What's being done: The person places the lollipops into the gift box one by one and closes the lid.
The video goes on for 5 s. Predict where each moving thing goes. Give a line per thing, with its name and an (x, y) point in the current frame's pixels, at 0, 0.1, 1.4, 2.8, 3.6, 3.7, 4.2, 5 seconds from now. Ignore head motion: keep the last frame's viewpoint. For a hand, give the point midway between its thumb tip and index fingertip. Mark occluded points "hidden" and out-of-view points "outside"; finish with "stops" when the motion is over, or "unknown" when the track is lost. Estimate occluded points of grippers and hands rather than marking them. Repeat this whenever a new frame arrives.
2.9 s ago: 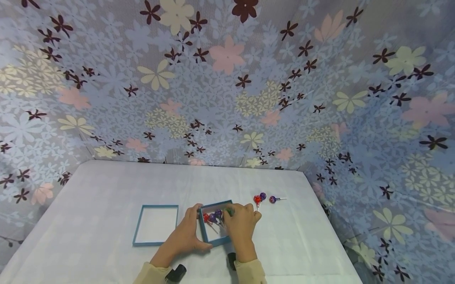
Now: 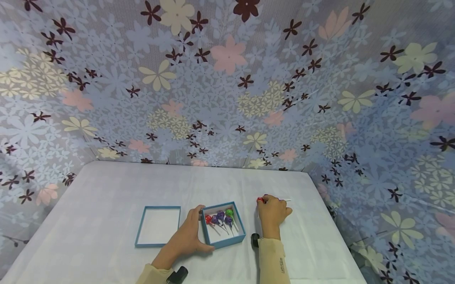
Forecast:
red lollipop: (260, 200) (260, 200) (259, 200) (251, 198) (249, 198) (248, 198) (247, 198) (243, 198)
right hand: (267, 197) (267, 197) (266, 198) (257, 197) (255, 197) (254, 197) (253, 197) (248, 196)

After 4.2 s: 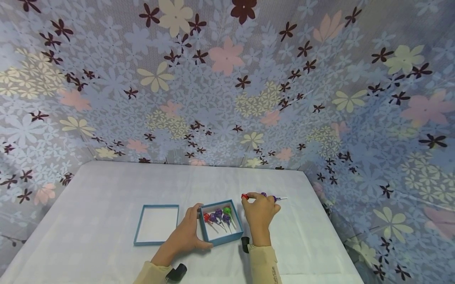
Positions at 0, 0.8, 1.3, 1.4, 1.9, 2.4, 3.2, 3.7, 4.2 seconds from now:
red lollipop: (245, 196) (241, 196) (235, 198) (234, 199) (226, 204) (221, 208) (217, 212) stops
right hand: (250, 195) (246, 195) (241, 197) (239, 198) (230, 202) (226, 205) (223, 210) stops

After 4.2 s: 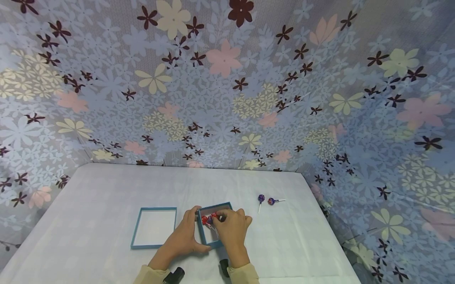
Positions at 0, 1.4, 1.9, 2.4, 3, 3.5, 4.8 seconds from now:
right hand: (221, 214) (222, 216) (225, 210) (237, 201) (254, 195) (261, 194) (269, 194)

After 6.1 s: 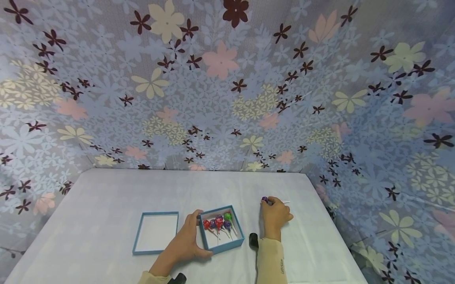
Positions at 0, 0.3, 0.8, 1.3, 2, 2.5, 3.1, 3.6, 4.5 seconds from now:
purple lollipop: (265, 200) (265, 199) (265, 199) (264, 199) (260, 204) (256, 205) (248, 207) (245, 207) (242, 206)
right hand: (272, 198) (272, 197) (272, 197) (271, 197) (268, 202) (262, 203) (255, 205) (252, 206) (248, 204)

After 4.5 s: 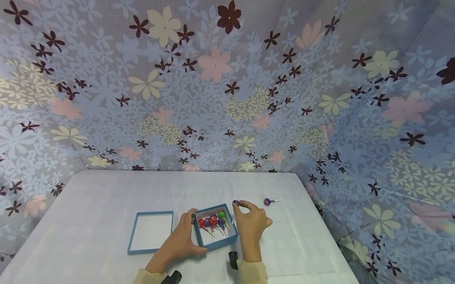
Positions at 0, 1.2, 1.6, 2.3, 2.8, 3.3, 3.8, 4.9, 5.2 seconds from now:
purple lollipop: (236, 204) (209, 214) (208, 215) (207, 218) (208, 219) (208, 221) (207, 222) (203, 229) (203, 229)
right hand: (242, 202) (215, 212) (215, 213) (214, 215) (215, 216) (215, 219) (214, 223) (258, 197) (265, 196)

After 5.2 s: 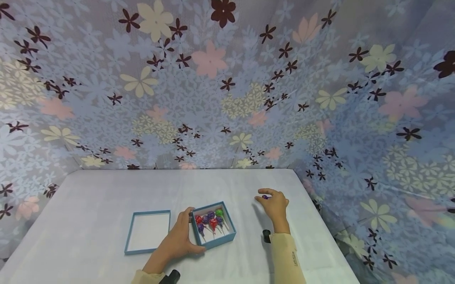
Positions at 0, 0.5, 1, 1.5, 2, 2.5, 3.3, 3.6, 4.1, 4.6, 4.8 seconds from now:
purple and orange lollipop: (265, 197) (265, 197) (265, 198) (265, 198) (265, 198) (265, 198) (257, 198) (253, 198) (245, 200) (238, 200) (236, 200)
right hand: (263, 194) (266, 195) (270, 195) (271, 196) (270, 197) (270, 197) (262, 199) (260, 199) (250, 200) (243, 199) (241, 199)

